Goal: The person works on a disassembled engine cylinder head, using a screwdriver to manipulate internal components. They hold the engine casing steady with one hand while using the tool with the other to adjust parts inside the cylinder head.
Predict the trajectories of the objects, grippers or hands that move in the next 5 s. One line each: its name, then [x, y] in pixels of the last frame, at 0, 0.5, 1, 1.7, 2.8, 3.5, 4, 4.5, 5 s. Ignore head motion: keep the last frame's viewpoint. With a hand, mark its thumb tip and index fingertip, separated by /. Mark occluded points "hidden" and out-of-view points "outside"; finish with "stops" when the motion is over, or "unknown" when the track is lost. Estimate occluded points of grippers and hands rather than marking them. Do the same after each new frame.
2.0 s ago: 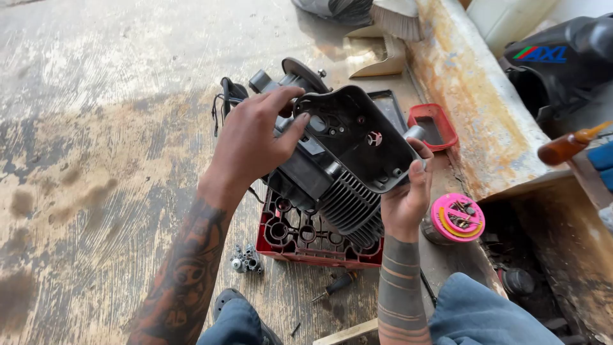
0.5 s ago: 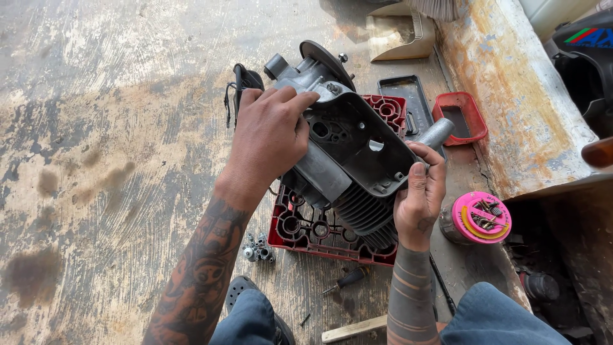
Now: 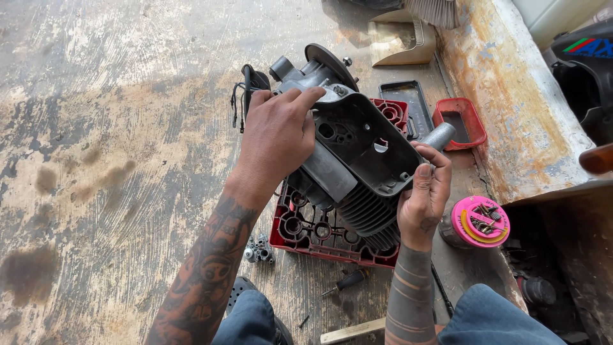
black open metal housing: [362, 143] [363, 142] [368, 141] [370, 142] hidden [362, 138] [363, 140] [359, 130] [358, 125]
small metal screw: hidden hidden hidden hidden hidden hidden hidden [393, 161] [380, 166]
left hand: [309, 117]/[324, 91] [309, 113]/[325, 100] [327, 133]/[327, 100] [350, 162]/[325, 100] unknown
right hand: [428, 164]/[421, 151] [428, 162]/[422, 149] [430, 163]/[425, 148] [432, 164]/[426, 149] [325, 278]/[328, 267] [332, 271]/[334, 271] [342, 325]/[346, 319] [394, 186]/[386, 179] [381, 175]/[372, 170]

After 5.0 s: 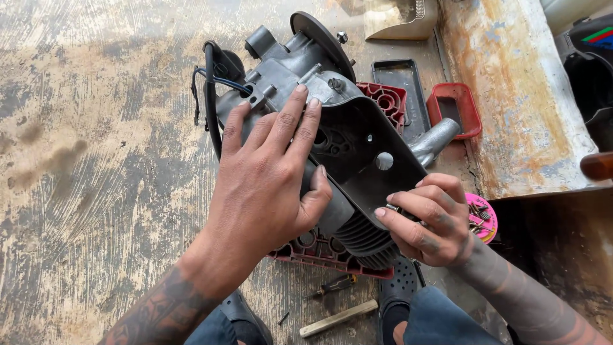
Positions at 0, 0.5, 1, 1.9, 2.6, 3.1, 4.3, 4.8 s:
black open metal housing: [369, 158] [367, 153] [370, 152] [373, 153] [357, 134] [356, 129] [353, 128] [350, 126]
small metal screw: [393, 207] [394, 195] [394, 193] [396, 189] [348, 161] hidden hidden hidden
right hand: [393, 220]/[381, 212] [394, 213]/[378, 199] [403, 211]/[382, 199] [405, 208]/[382, 197] [365, 168]/[351, 159] [346, 159]/[345, 164] [344, 156]/[346, 163] [345, 151]/[346, 157]

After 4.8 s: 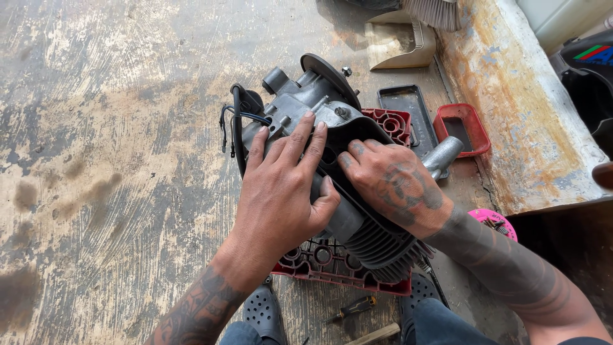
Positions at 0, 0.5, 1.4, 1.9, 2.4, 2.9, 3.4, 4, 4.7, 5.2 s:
left hand: [328, 185]/[324, 125] [331, 186]/[325, 125] [331, 185]/[325, 124] [329, 183]/[325, 122] [330, 184]/[326, 123] [329, 184]/[325, 123] [329, 185]/[325, 124] [331, 184]/[327, 123] [326, 155]/[331, 130] [316, 144]/[323, 133]

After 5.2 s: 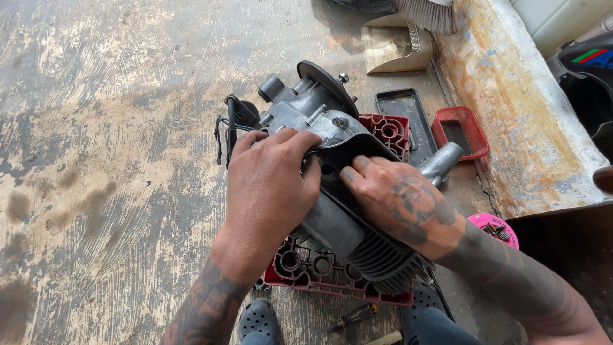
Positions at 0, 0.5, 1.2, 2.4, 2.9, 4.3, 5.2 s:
black open metal housing: [354, 156] [354, 152] [358, 150] [368, 153] [368, 156] [360, 164] hidden
left hand: [312, 158]/[319, 147] [316, 136]/[319, 141] [318, 136]/[319, 146] [333, 135]/[337, 133] [329, 138]/[334, 134] [313, 146]/[315, 150] unknown
right hand: [358, 185]/[355, 188] [359, 186]/[357, 188] [358, 184]/[357, 190] [378, 184]/[363, 183] [367, 189]/[363, 190] [378, 195]/[358, 187] [437, 313]/[441, 312]

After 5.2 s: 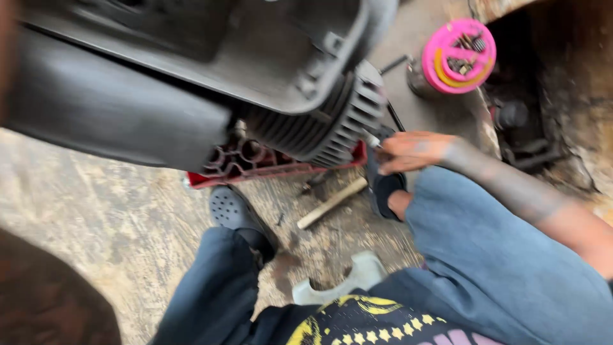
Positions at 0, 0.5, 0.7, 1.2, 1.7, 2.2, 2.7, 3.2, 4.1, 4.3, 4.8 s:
black open metal housing: hidden hidden [184, 23] [158, 13] [169, 7] [149, 7] [144, 1] outside outside [126, 3] [120, 1]
black and orange screwdriver: [314, 181] [314, 181] [317, 189] [610, 108] hidden hidden hidden hidden hidden hidden hidden
right hand: [379, 173]/[385, 167] [331, 188]/[318, 172] [332, 193]/[321, 171] [585, 137]/[547, 72] unknown

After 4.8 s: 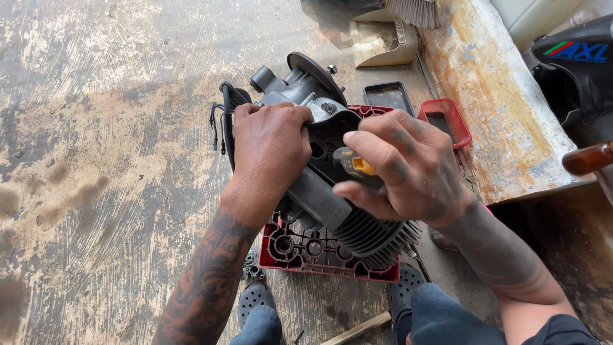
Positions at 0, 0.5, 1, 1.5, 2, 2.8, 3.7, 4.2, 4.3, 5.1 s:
black and orange screwdriver: [356, 163] [360, 159] [368, 150] [367, 160] [365, 162] [358, 160] [361, 159] [366, 157] stops
right hand: [342, 190]/[349, 139] [356, 178]/[340, 137] [343, 165]/[354, 104] [339, 181]/[353, 124] [351, 181]/[347, 129] [353, 175]/[340, 128] [355, 184]/[342, 123] [361, 173]/[352, 119] [347, 181]/[350, 127] [352, 184]/[350, 124]

